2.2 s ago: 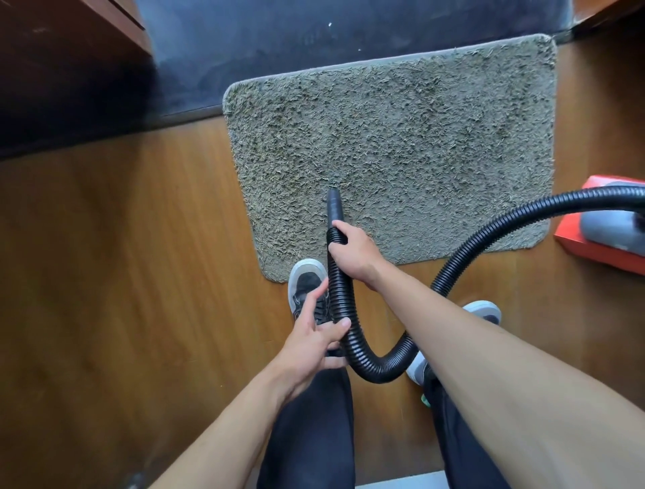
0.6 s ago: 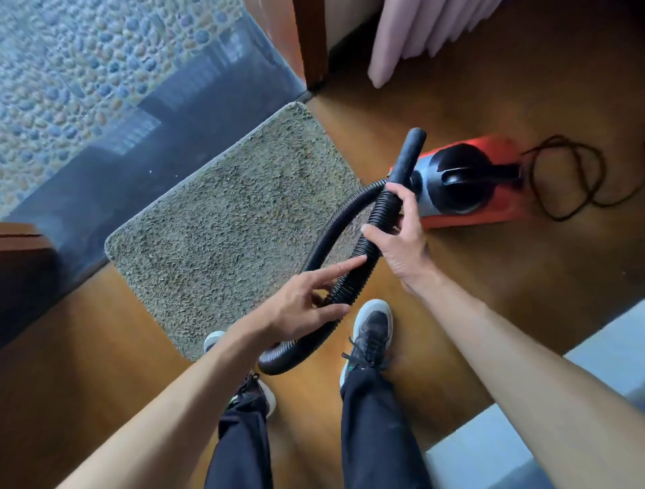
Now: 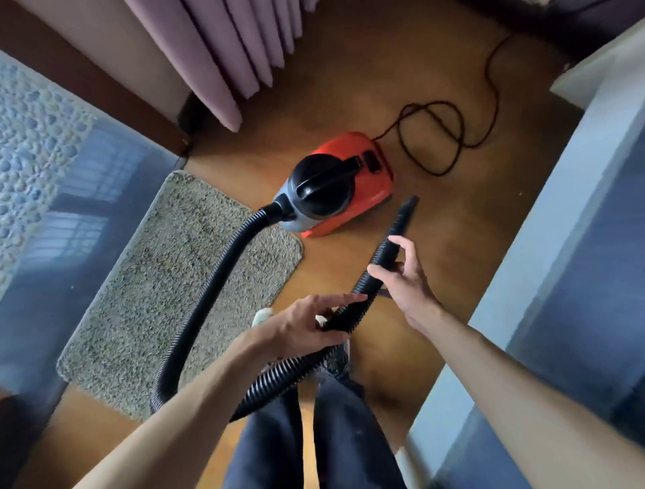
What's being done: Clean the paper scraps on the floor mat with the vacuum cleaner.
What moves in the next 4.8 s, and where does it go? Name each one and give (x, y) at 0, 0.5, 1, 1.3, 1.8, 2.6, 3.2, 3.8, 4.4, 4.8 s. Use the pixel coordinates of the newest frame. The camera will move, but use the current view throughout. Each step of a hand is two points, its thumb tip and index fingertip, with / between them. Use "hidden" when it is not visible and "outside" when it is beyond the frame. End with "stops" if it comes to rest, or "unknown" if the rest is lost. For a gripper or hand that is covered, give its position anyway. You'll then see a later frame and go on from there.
black ribbed vacuum hose: (257, 393) (258, 375) (245, 342) (292, 310) (321, 299) (322, 299) (349, 293) (323, 325) (313, 348) (317, 356)
left hand: (347, 334)/(368, 291) (352, 336)/(375, 297) (337, 322)/(371, 288) (357, 303)/(383, 272) (377, 279)/(395, 248) (375, 283)/(394, 253) (381, 291)/(402, 266) (363, 316)/(382, 290) (355, 334)/(363, 306) (352, 324)/(360, 299)
right hand: (366, 267)/(384, 238) (378, 280)/(401, 253) (370, 275)/(391, 254) (380, 259)/(397, 232) (364, 203)/(375, 163) (377, 205)/(389, 172) (397, 255)/(403, 233) (381, 279)/(395, 253) (364, 301)/(384, 278) (371, 299)/(385, 279)

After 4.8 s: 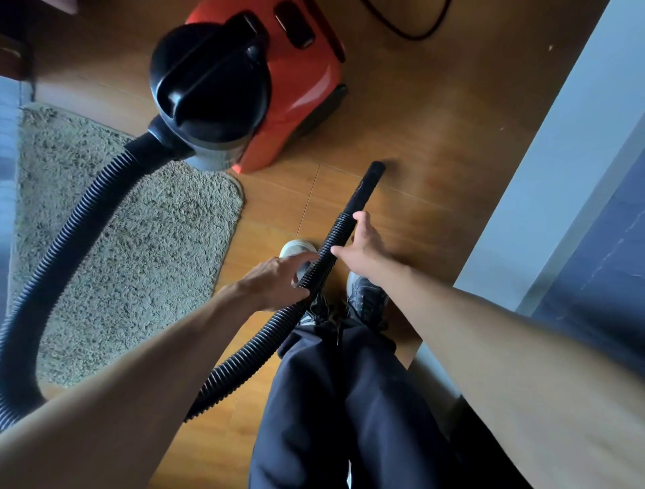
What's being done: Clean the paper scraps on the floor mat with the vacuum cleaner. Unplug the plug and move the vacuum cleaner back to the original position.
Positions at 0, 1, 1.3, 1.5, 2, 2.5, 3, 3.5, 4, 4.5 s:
black ribbed vacuum hose: (234, 371) outside stops
black power cord with plug: (413, 36) (413, 36) (413, 36) (413, 36) (413, 36) (413, 36) (413, 36) (413, 36) (413, 36) outside

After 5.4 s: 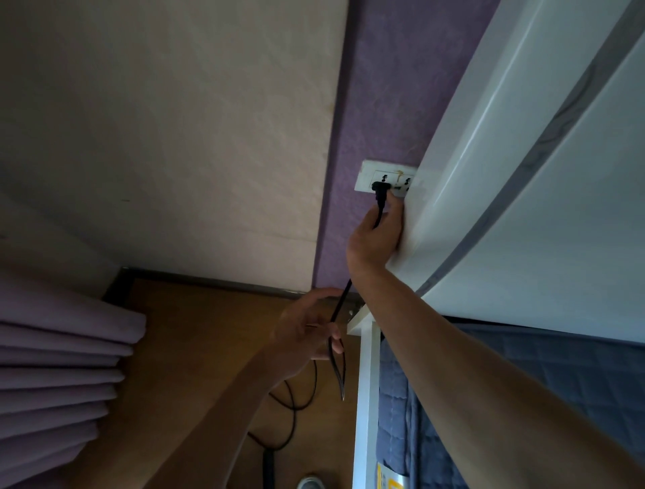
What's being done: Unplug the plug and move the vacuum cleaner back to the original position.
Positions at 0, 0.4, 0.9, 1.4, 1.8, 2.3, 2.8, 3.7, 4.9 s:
black power cord with plug: (346, 292) (349, 296) (326, 328) (275, 358) (255, 396) (240, 436) (226, 441) (250, 423) (291, 357)
left hand: (333, 327)/(342, 295) (337, 331)/(342, 295) (288, 390)/(295, 352) (184, 481)/(182, 438) outside outside outside outside outside
right hand: (379, 208)/(387, 192) (379, 209)/(384, 193) (316, 253)/(316, 237) (168, 319)/(163, 302) (76, 426)/(65, 411) outside outside outside outside

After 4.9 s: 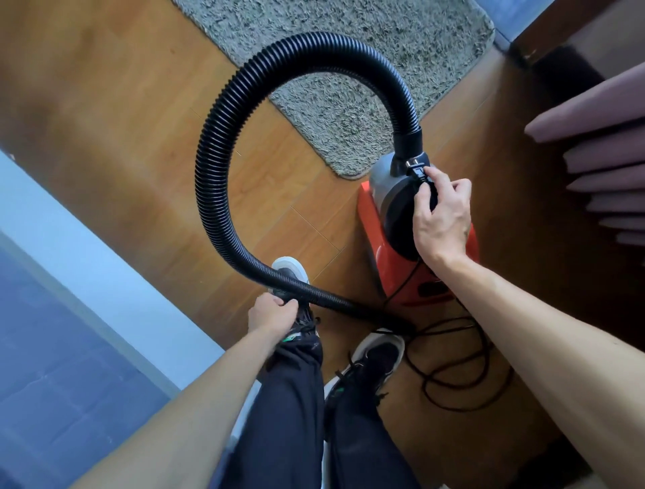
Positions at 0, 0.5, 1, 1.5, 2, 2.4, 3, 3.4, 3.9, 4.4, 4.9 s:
red canister vacuum cleaner: (411, 234) (414, 233) (413, 232) (409, 231) (417, 126) hidden hidden hidden hidden hidden hidden
black ribbed vacuum hose: (219, 131) (211, 134) (209, 103) (148, 29) hidden hidden hidden hidden hidden hidden hidden
black power cord with plug: (443, 363) (446, 355) (442, 356) (441, 359) (441, 314) hidden hidden hidden hidden hidden hidden
left hand: (294, 301)/(292, 307) (261, 261)/(248, 254) (264, 245)/(254, 238) (241, 201)/(228, 204) outside unknown
right hand: (426, 184)/(427, 167) (420, 195)/(431, 165) (421, 208)/(439, 183) (415, 183)/(421, 163) outside unknown

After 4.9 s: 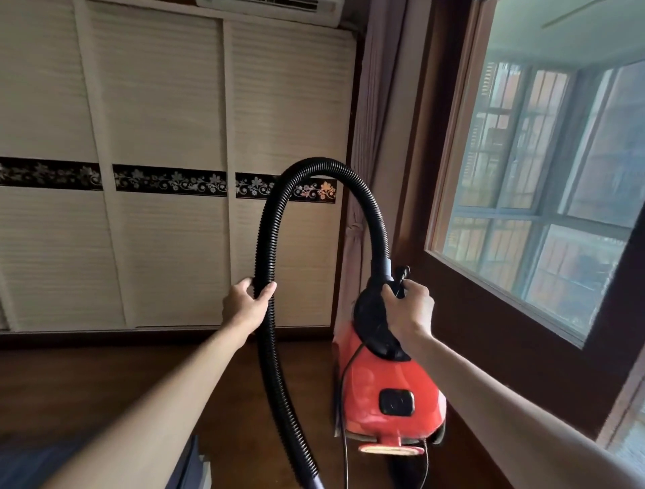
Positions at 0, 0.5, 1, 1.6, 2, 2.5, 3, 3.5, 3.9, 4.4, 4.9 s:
red canister vacuum cleaner: (388, 370) (359, 310) (336, 275) (305, 256) (292, 244) (304, 239) (321, 235) (327, 234) (324, 239) (321, 261) (312, 277)
black ribbed vacuum hose: (267, 242) (265, 221) (261, 203) (248, 204) (250, 196) (267, 197) (289, 199) (312, 202) (329, 211) (342, 231) (338, 248)
black power cord with plug: (343, 423) (325, 346) (311, 294) (285, 268) (274, 255) (289, 247) (308, 241) (314, 238) (312, 242) (299, 267) (289, 281)
left hand: (274, 280)/(262, 289) (269, 253)/(261, 258) (265, 230)/(255, 234) (250, 222)/(242, 225) (250, 214)/(246, 218) (268, 210)/(266, 211) (289, 208)/(287, 210) (309, 212)/(309, 214) (322, 219)/(324, 221) (335, 236)/(337, 239) (331, 251)/(333, 254)
right hand: (385, 286)/(389, 301) (358, 253)/(363, 263) (333, 235)/(334, 239) (304, 226)/(306, 230) (296, 217)/(297, 222) (307, 216)/(307, 219) (325, 215)/(325, 218) (336, 217)/(334, 219) (340, 226)/(335, 225) (340, 248)/(338, 250) (332, 269)/(330, 269)

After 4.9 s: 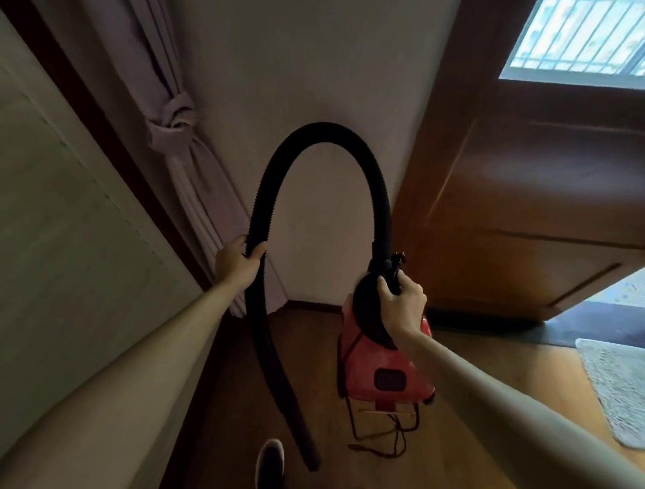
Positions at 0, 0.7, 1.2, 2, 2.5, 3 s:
red canister vacuum cleaner: (384, 348) (305, 344) (295, 358) (292, 355) stops
black ribbed vacuum hose: (262, 212) (245, 257) (247, 291) (257, 317) (256, 318) (250, 313)
black power cord with plug: (383, 439) (277, 374) (270, 371) (282, 386) (281, 383) (281, 389)
left hand: (264, 240)/(257, 239) (241, 289)/(241, 290) (245, 323)/(243, 325) (258, 338)/(256, 338) (260, 335)/(256, 338) (258, 337)/(238, 336)
right hand: (383, 276)/(383, 283) (314, 308)/(317, 303) (301, 332)/(305, 330) (301, 332)/(303, 331) (297, 331)/(300, 328) (295, 332)/(304, 333)

